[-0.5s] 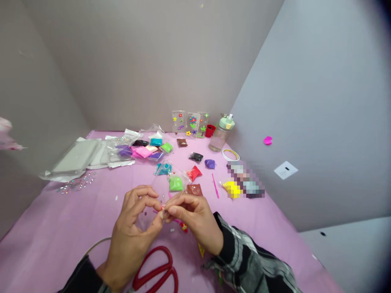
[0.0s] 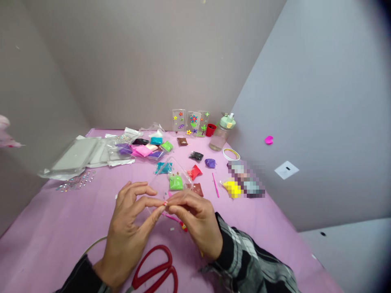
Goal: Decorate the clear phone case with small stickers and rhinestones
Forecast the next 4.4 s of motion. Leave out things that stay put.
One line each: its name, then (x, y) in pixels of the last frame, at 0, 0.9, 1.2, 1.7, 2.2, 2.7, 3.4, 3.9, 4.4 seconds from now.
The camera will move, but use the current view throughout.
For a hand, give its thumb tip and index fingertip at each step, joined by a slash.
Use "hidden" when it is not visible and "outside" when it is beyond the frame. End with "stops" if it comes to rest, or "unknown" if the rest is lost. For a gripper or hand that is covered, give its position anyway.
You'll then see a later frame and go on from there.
clear phone case: (170, 184) (174, 189) (168, 193) (171, 189) (171, 181) (176, 184) (175, 188) (175, 185) (169, 185)
left hand: (159, 205)/(163, 205) (160, 203)/(163, 205) (158, 205)/(159, 210) (147, 201)/(149, 206) (155, 201)/(155, 201) (149, 199)/(150, 199) (159, 207)/(166, 208) (160, 205)/(164, 205) (156, 207)/(160, 210)
right hand: (170, 207)/(166, 210) (172, 210)/(162, 207) (169, 214)/(158, 210) (171, 201)/(169, 207) (172, 202)/(168, 207) (175, 197)/(172, 200) (171, 210)/(163, 209) (171, 208)/(164, 206) (166, 211)/(161, 213)

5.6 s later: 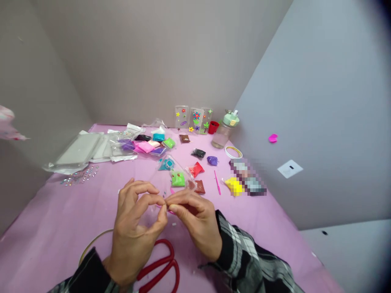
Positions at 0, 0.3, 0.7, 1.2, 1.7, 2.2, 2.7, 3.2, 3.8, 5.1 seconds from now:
clear phone case: (172, 181) (174, 177) (176, 184) (177, 177) (177, 181) (176, 188) (176, 189) (181, 189) (173, 195) (178, 187)
left hand: (161, 202)/(164, 205) (159, 203)/(161, 205) (144, 192)/(143, 197) (161, 198)/(166, 199) (161, 201)/(162, 204) (150, 189)/(149, 194) (154, 193)/(152, 197) (161, 198)/(167, 199) (160, 198)/(159, 204) (125, 179)/(128, 184)
right hand: (171, 205)/(167, 207) (173, 202)/(170, 205) (183, 191)/(180, 192) (175, 203)/(171, 205) (170, 205)/(166, 206) (187, 187)/(185, 191) (175, 199)/(173, 195) (169, 206)/(161, 198) (168, 205)/(162, 201) (182, 191)/(177, 187)

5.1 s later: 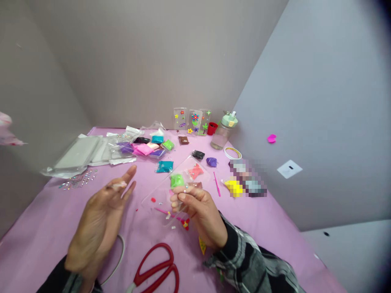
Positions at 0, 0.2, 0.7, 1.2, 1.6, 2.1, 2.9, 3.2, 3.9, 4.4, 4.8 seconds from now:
clear phone case: (176, 190) (177, 190) (181, 191) (178, 193) (174, 199) (178, 189) (181, 184) (188, 179) (194, 189) (191, 181) (191, 179)
left hand: (122, 183)/(125, 188) (140, 189)/(140, 191) (157, 202)/(165, 202) (155, 203)/(156, 208) (155, 200)/(151, 207) (123, 184)/(129, 186) (149, 193)/(149, 196) (142, 195)/(141, 197) (155, 199)/(160, 200) (152, 198)/(152, 202) (152, 197)/(156, 199)
right hand: (180, 194)/(175, 191) (177, 197)/(172, 191) (169, 210)/(160, 199) (167, 210)/(158, 204) (170, 205)/(163, 201) (183, 192)/(179, 188) (174, 203)/(168, 200) (178, 196)/(169, 194) (172, 209)/(158, 200) (173, 206)/(159, 200) (175, 207)/(162, 196)

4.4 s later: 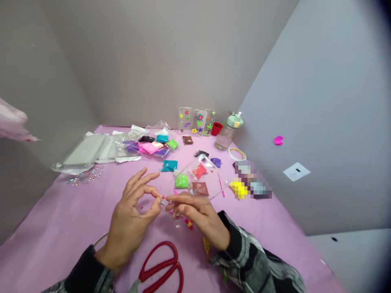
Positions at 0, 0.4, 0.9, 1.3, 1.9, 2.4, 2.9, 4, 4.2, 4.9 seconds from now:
clear phone case: (197, 181) (197, 179) (201, 180) (203, 182) (197, 186) (193, 183) (192, 186) (188, 188) (194, 183) (195, 179)
left hand: (158, 196)/(158, 200) (158, 195)/(163, 197) (160, 200)/(169, 197) (160, 196)/(167, 194) (162, 201)/(163, 205) (156, 195)/(157, 195) (157, 195)/(161, 195) (157, 194)/(159, 200) (145, 186)/(153, 188) (171, 206)/(178, 208)
right hand: (178, 205)/(165, 198) (182, 206)/(168, 194) (182, 204)/(168, 194) (182, 205)/(167, 195) (177, 208)/(162, 201) (184, 201)/(170, 193) (183, 203)/(169, 195) (181, 207)/(168, 203) (185, 200)/(172, 197) (184, 195)/(172, 188)

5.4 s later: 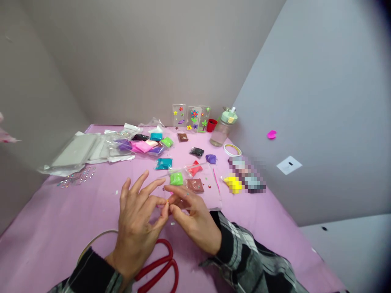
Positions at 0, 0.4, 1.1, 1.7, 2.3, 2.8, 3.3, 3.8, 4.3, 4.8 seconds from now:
clear phone case: (194, 187) (188, 179) (185, 180) (187, 191) (186, 182) (180, 177) (182, 177) (177, 182) (174, 187) (164, 193)
left hand: (163, 202)/(166, 205) (159, 200)/(158, 205) (143, 191)/(147, 189) (162, 200)/(164, 201) (147, 193)/(152, 191) (131, 181)/(135, 180) (130, 179)/(134, 179) (164, 202)/(160, 206) (171, 210)/(177, 202) (143, 185)/(144, 188)
right hand: (170, 207)/(162, 188) (166, 204)/(163, 186) (173, 196)/(171, 183) (169, 206)/(165, 188) (174, 196)/(176, 180) (172, 196)/(170, 189) (173, 196)/(170, 193) (185, 179)/(176, 180) (185, 179)/(177, 181) (176, 191)/(170, 200)

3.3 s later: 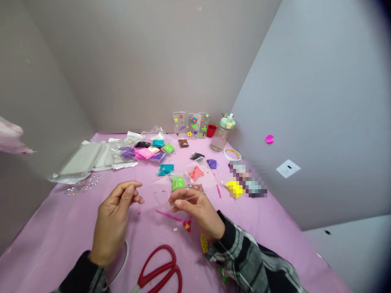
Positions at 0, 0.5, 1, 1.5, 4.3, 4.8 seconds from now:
clear phone case: (183, 182) (179, 187) (176, 193) (166, 198) (162, 202) (160, 210)
left hand: (134, 185)/(138, 185) (167, 207)/(163, 211) (174, 215)/(179, 206) (147, 191)/(148, 193) (153, 192)/(157, 184) (151, 208)/(157, 177)
right hand: (175, 201)/(172, 199) (186, 184)/(178, 185) (186, 185)/(179, 186) (177, 196)/(172, 205) unknown

